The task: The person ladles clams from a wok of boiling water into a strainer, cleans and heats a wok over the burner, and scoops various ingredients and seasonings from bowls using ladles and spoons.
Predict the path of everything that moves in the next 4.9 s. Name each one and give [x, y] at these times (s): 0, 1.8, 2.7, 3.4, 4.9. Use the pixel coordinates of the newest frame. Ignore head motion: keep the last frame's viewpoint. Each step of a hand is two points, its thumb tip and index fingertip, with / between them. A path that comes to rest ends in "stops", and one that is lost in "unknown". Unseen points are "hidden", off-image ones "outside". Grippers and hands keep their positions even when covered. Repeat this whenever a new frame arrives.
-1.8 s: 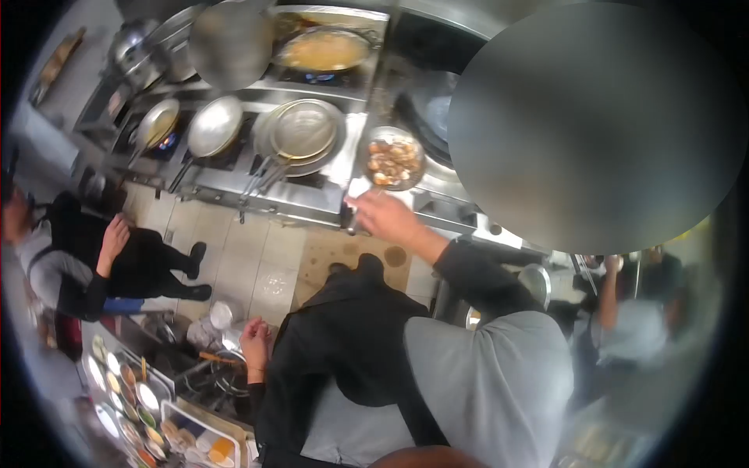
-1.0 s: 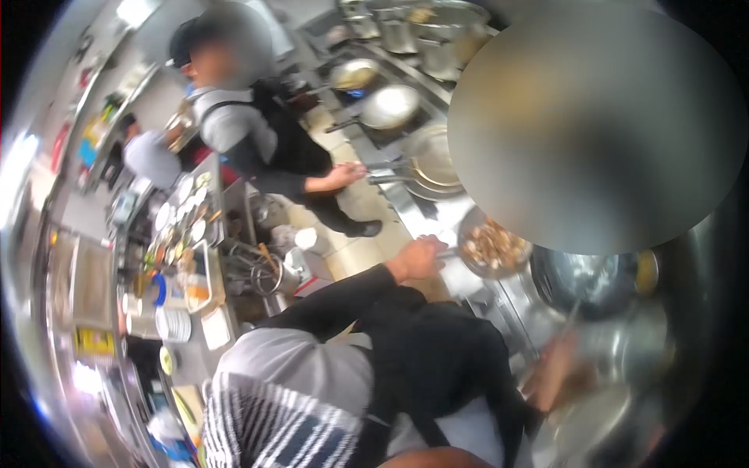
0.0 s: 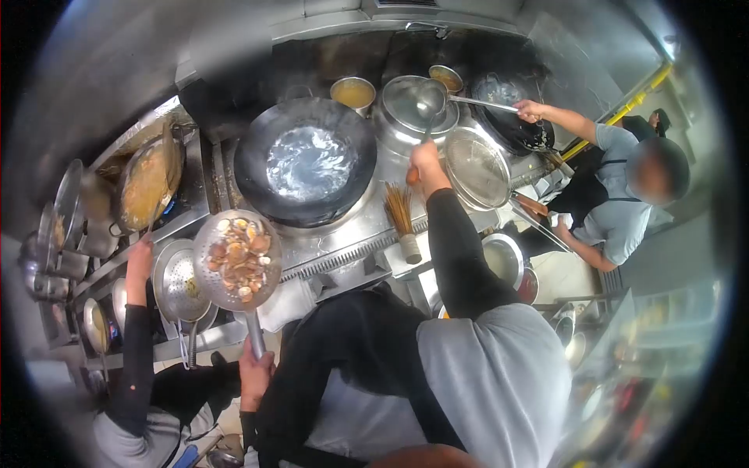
perforated metal strainer with clams: [238, 260] [300, 164] [308, 150] [297, 162] [278, 157]
long steel ladle with wooden grip: [429, 99] [412, 108] [332, 87] [411, 108] [403, 172]
left hand: [272, 353]/[260, 332] [319, 248]/[318, 241] [320, 220]/[318, 220] [318, 246]/[316, 240] [293, 250]/[291, 239]
right hand: [421, 148]/[428, 139] [426, 121]/[426, 124] [403, 187]/[402, 150] [422, 127]/[418, 128] [408, 245]/[424, 221]

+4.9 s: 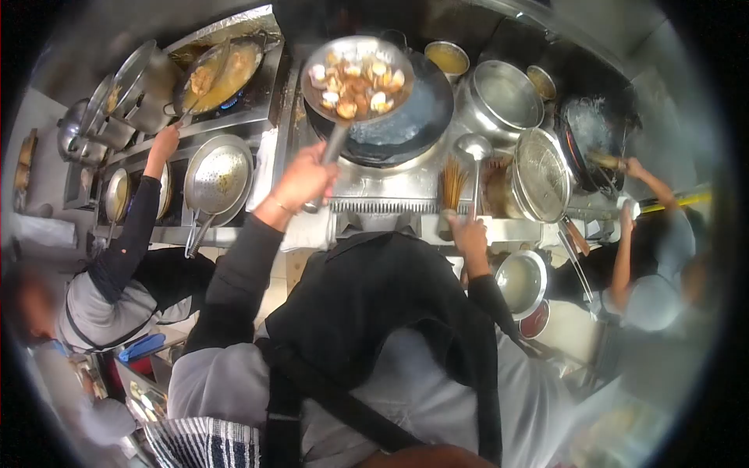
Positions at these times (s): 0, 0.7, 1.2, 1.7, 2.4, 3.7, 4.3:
perforated metal strainer with clams: [357, 81] [295, 122] [284, 183] [297, 181] [302, 177] stops
large black wok: [382, 115] [382, 115] [382, 115] [382, 115] [382, 115] [380, 100] [375, 99]
bamboo wok brush: [451, 197] [400, 113] [369, 131] [409, 111] [412, 118] [461, 93] [457, 188]
left hand: [338, 169]/[340, 159] [269, 224]/[270, 195] [277, 265]/[272, 241] [287, 255]/[285, 239] [270, 306]/[264, 303] [367, 177]/[377, 162] [394, 158]/[379, 160]
right hand: [450, 220]/[474, 204] [423, 146]/[428, 124] [387, 137]/[389, 123] [419, 124]/[424, 111] [409, 124]/[416, 123] [464, 138]/[476, 119] [419, 255]/[421, 254]

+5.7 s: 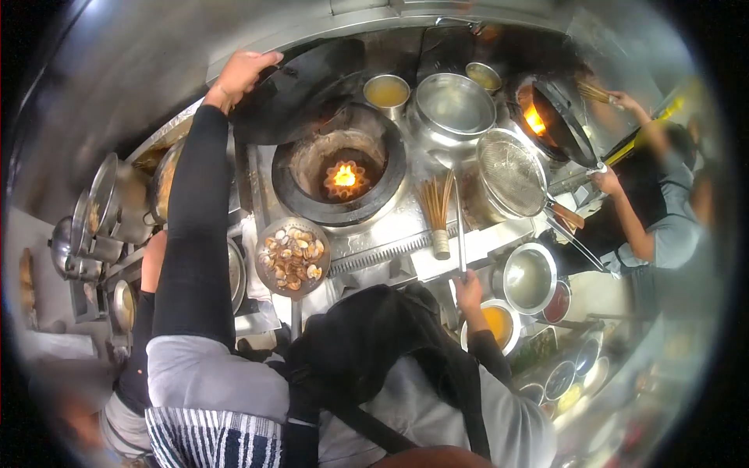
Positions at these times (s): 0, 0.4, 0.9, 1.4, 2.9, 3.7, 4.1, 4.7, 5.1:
long steel ladle with wooden grip: [451, 158] [451, 40] [456, 37] [455, 109] [437, 163] [520, 348] [506, 348] [506, 304] [407, 121]
large black wok: [298, 88] [320, 102] [339, 153] [334, 156] [335, 164] [346, 150] [341, 152] [331, 157] [334, 158]
left hand: [279, 55]/[263, 71] [318, 138]/[299, 152] [367, 203]/[354, 211] [369, 213]/[362, 217] [350, 239]/[335, 241] [370, 266]/[363, 263] [376, 265]/[362, 257] [354, 237]/[338, 238] [354, 239]/[350, 220]
right hand: [455, 276]/[464, 276] [484, 171]/[491, 141] [490, 147]/[498, 125] [458, 135]/[463, 138] [444, 336]/[452, 321] [472, 400]/[493, 391] [461, 398]/[479, 389] [472, 391]/[487, 372] [427, 260]/[439, 226]

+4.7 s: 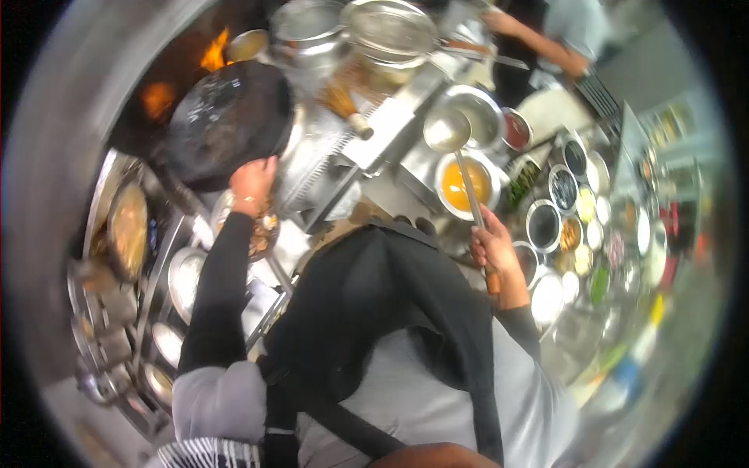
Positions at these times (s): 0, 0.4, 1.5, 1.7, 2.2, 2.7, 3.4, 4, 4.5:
long steel ladle with wooden grip: [446, 130] [263, 46] [329, 59] [329, 59] [329, 59] [329, 59] [311, 50] [232, 81] [541, 196]
small steel bowl: hidden hidden [567, 410] [545, 400] [597, 375] [449, 225] [212, 124] [206, 126] [188, 126]
left hand: [273, 159]/[263, 171] [273, 159]/[258, 145] [453, 223]/[465, 207] [512, 247]/[527, 236] [563, 316]/[569, 310] [420, 247]/[422, 251] [214, 137]/[214, 140] [198, 140]/[197, 145] [190, 148]/[192, 150]
right hand: [474, 230]/[478, 205] [341, 131]/[332, 98] [550, 398]/[551, 411] [524, 406]/[517, 411] [576, 383]/[576, 387] [474, 230]/[480, 229] [383, 162]/[386, 156] [310, 179]/[314, 157] [501, 345]/[523, 314]

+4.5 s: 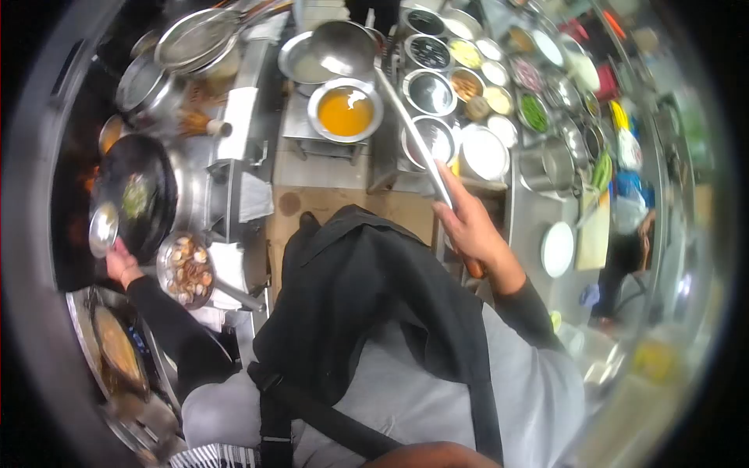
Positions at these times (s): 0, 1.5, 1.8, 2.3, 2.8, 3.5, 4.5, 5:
long steel ladle with wooden grip: [343, 49] [203, 117] [106, 180] [81, 204] [165, 115] [314, 55] [161, 111] [90, 190]
small steel bowl: [103, 229] [107, 239] [110, 223] [113, 224] [104, 222] [64, 193] [113, 211] [121, 209]
left hand: [109, 242]/[113, 244] [117, 259]/[119, 254] [115, 241]/[121, 238] [116, 244]/[119, 240] [103, 238]/[105, 240] [76, 216]/[73, 219] [114, 232]/[119, 230] [122, 231]/[125, 229]
right hand: [437, 212]/[436, 167] [349, 180]/[327, 146] [169, 192]/[160, 175] [146, 196]/[122, 183] [270, 150]/[254, 124] [352, 92]/[349, 77] [245, 109]/[232, 104] [148, 189]/[138, 173]

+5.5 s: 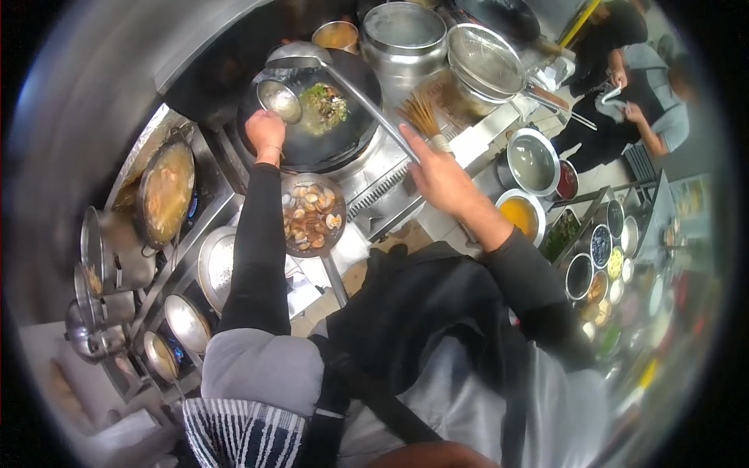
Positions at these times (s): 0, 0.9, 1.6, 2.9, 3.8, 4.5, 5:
long steel ladle with wooden grip: [297, 56] [556, 170] [623, 405] [594, 327] [593, 309] [590, 265] [358, 87]
small steel bowl: [279, 102] [325, 142] outside outside outside hidden hidden
left hand: [269, 113]/[269, 113] [295, 151]/[288, 145] [547, 393]/[542, 395] [398, 310]/[393, 306] [378, 323]/[372, 324] [413, 320]/[413, 313] [399, 237]/[400, 228]
right hand: [416, 168]/[407, 125] [519, 318]/[522, 303] [517, 458]/[525, 451] [543, 398]/[562, 383] [561, 368]/[572, 350] [558, 357]/[569, 333] [434, 207]/[433, 165]

